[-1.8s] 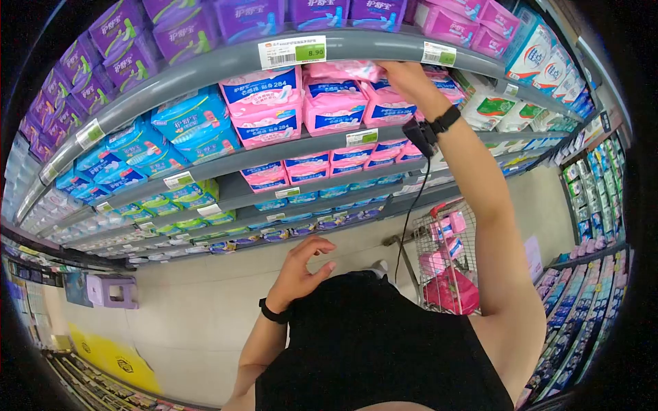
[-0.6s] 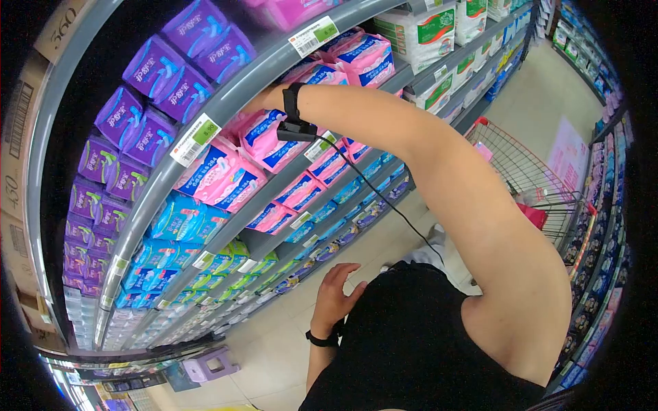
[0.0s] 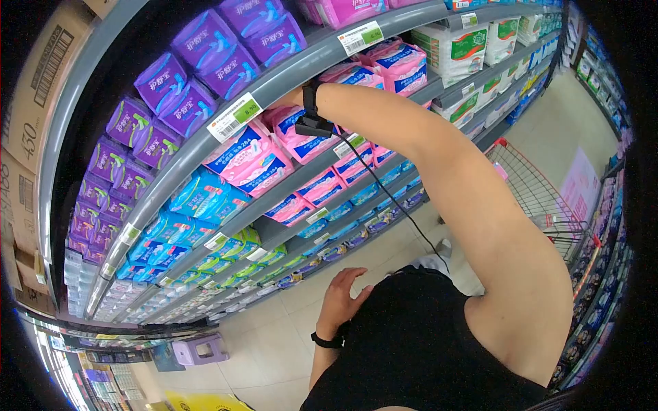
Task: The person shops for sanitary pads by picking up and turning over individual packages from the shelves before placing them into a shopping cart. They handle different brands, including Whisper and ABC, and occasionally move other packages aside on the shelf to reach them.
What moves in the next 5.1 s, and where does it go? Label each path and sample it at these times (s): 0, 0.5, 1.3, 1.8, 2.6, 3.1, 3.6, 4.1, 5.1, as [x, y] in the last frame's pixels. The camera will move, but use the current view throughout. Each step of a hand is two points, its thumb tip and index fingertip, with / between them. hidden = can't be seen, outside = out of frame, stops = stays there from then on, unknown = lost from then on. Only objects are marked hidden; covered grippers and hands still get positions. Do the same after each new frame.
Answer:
pink sanitary pad pack with blue label: [489, 225] [489, 225] [489, 225] [489, 225] [484, 223] [483, 222] [492, 166] [423, 158] [347, 157]
left hand: [371, 286]/[365, 270] [379, 281]/[374, 264] [447, 240]/[447, 225] [506, 216]/[508, 204] [506, 201]/[501, 194] [504, 200]/[499, 192] [492, 185]/[486, 169] [428, 169]/[393, 157] [346, 236]/[317, 199]
right hand: [255, 103]/[250, 93] [259, 108]/[252, 99] [463, 216]/[460, 203] [492, 209]/[493, 201] [481, 222]/[489, 224] [483, 218]/[494, 219] [502, 169]/[496, 164] [454, 182]/[449, 143] [360, 120]/[343, 119]

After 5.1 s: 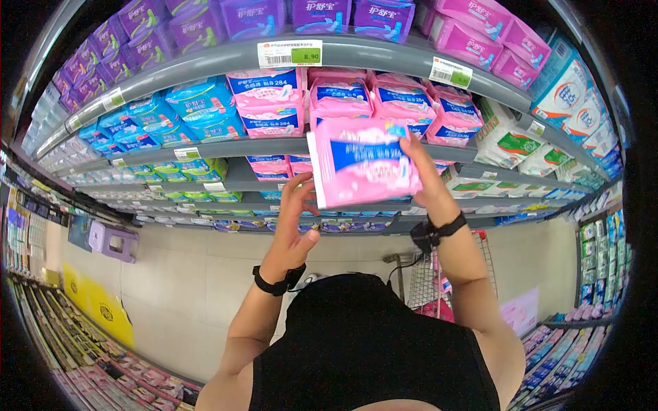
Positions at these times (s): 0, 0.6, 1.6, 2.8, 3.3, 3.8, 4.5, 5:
pink sanitary pad pack with blue label: [365, 161] [358, 97] [339, 87] stops
pink sanitary pad pack with blue label: [448, 281] [448, 281] [448, 281] [448, 281] [448, 281] [445, 280] [439, 283] [470, 271]
left hand: [320, 233]/[313, 180] [308, 252]/[308, 236] [318, 269]/[320, 254] [416, 274]/[419, 263] [472, 283]/[473, 275] [469, 282]/[468, 275] [461, 279]/[460, 273] [449, 280]/[448, 272]
right hand: [402, 140]/[384, 126] [388, 82]/[378, 77] [361, 83]/[367, 73] [481, 228]/[479, 227] [448, 281]/[449, 278] [434, 284]/[448, 281] [440, 279]/[438, 290] [477, 277]/[468, 274]

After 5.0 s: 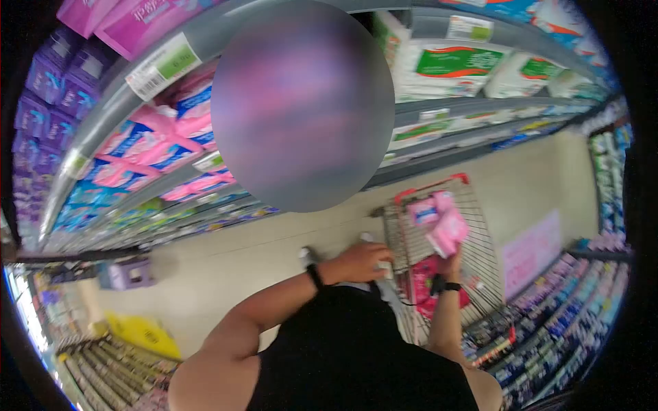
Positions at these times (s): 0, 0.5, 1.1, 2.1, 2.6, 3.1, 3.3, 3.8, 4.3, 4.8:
pink sanitary pad pack with blue label: [447, 232] [279, 238] [247, 252] [236, 247] [219, 246] [218, 258] [230, 262] [231, 241] [235, 187] [220, 101]
left hand: [386, 274]/[388, 261] [278, 249]/[278, 223] [247, 283]/[241, 240] [218, 257]/[211, 232] [216, 284]/[200, 263] [208, 275]/[186, 229] [220, 287]/[210, 231] [215, 249]/[204, 219] [250, 260]/[249, 238] [272, 278]/[273, 265]
right hand: [456, 240]/[447, 235] [293, 266]/[291, 228] [263, 257]/[255, 244] [262, 224]/[260, 213] [237, 228]/[230, 226] [232, 256]/[230, 232] [230, 261]/[233, 233] [241, 248]/[235, 204] [250, 148]/[244, 157] [229, 52]/[231, 64]

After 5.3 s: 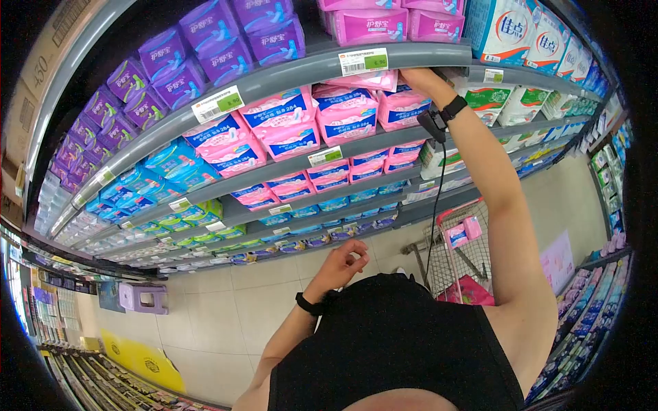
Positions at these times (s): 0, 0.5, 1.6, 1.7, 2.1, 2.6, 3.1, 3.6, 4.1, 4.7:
pink sanitary pad pack with blue label: [362, 80] [341, 86] [339, 86] [339, 85] [341, 86] [341, 79] stops
pink sanitary pad pack with blue label: [456, 235] [456, 235] [456, 235] [456, 235] [456, 235] [456, 235] [456, 235] [456, 235] [455, 235] [473, 233]
left hand: [367, 258]/[365, 249] [368, 260]/[367, 251] [379, 274]/[380, 259] [379, 274]/[380, 259] [381, 272]/[380, 258] [400, 264]/[399, 251] [441, 257]/[441, 249] [473, 258]/[473, 251] [464, 246]/[462, 240] [465, 247]/[465, 239]
right hand: [388, 56]/[382, 56] [364, 69]/[366, 71] [355, 69]/[356, 64] [354, 70]/[355, 64] [355, 71]/[355, 63] [407, 102]/[414, 81] [449, 253]/[453, 246] [447, 249]/[447, 254] [449, 240]/[446, 248] [471, 240]/[470, 239]

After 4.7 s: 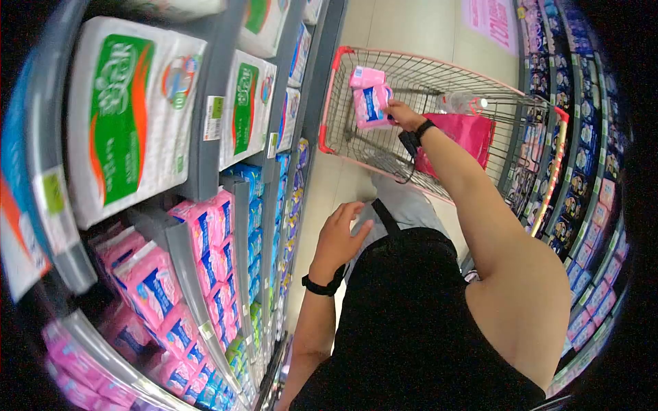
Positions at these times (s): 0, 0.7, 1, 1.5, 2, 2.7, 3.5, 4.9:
pink sanitary pad pack with blue label: [373, 106] [270, 301] [256, 326] [258, 340] [243, 353] [160, 360] [152, 339] hidden
left hand: [370, 223]/[361, 205] [288, 296]/[279, 276] [257, 325]/[255, 305] [262, 365]/[242, 355] [265, 365]/[241, 365] [285, 360]/[272, 361] [288, 359]/[281, 358] [360, 224]/[355, 213]
right hand: [381, 111]/[378, 111] [286, 323]/[249, 302] [276, 345]/[237, 331] [238, 322]/[245, 317] [242, 357]/[225, 334] [146, 379]/[134, 357] [142, 343]/[128, 334] [349, 158]/[346, 157]

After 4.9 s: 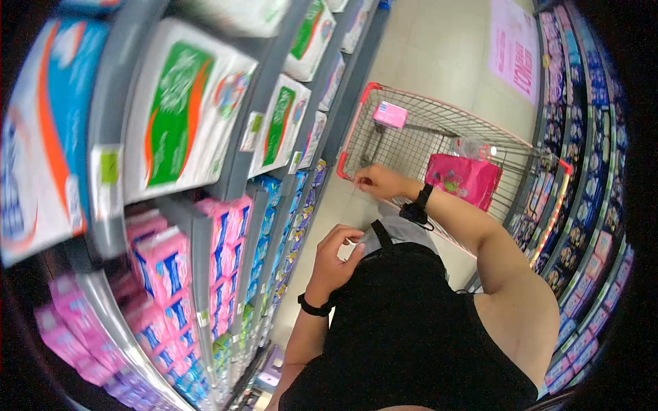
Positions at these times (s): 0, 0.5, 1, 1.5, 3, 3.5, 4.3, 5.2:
pink sanitary pad pack with blue label: [391, 115] [391, 115] [390, 115] [391, 131] [265, 303] [265, 312] [162, 302] [137, 268]
left hand: [363, 245]/[361, 236] [381, 216]/[380, 207] [378, 224]/[375, 215] [372, 241]/[369, 230] [279, 324]/[226, 304] [263, 317]/[230, 295] [257, 330]/[247, 318] [278, 323]/[273, 321]
right hand: [362, 187]/[360, 186] [401, 123]/[407, 131] [400, 119]/[403, 122] [409, 131]/[406, 130] [273, 266]/[267, 265] [266, 301]/[248, 269] [138, 307]/[144, 293] [109, 267]/[107, 261]

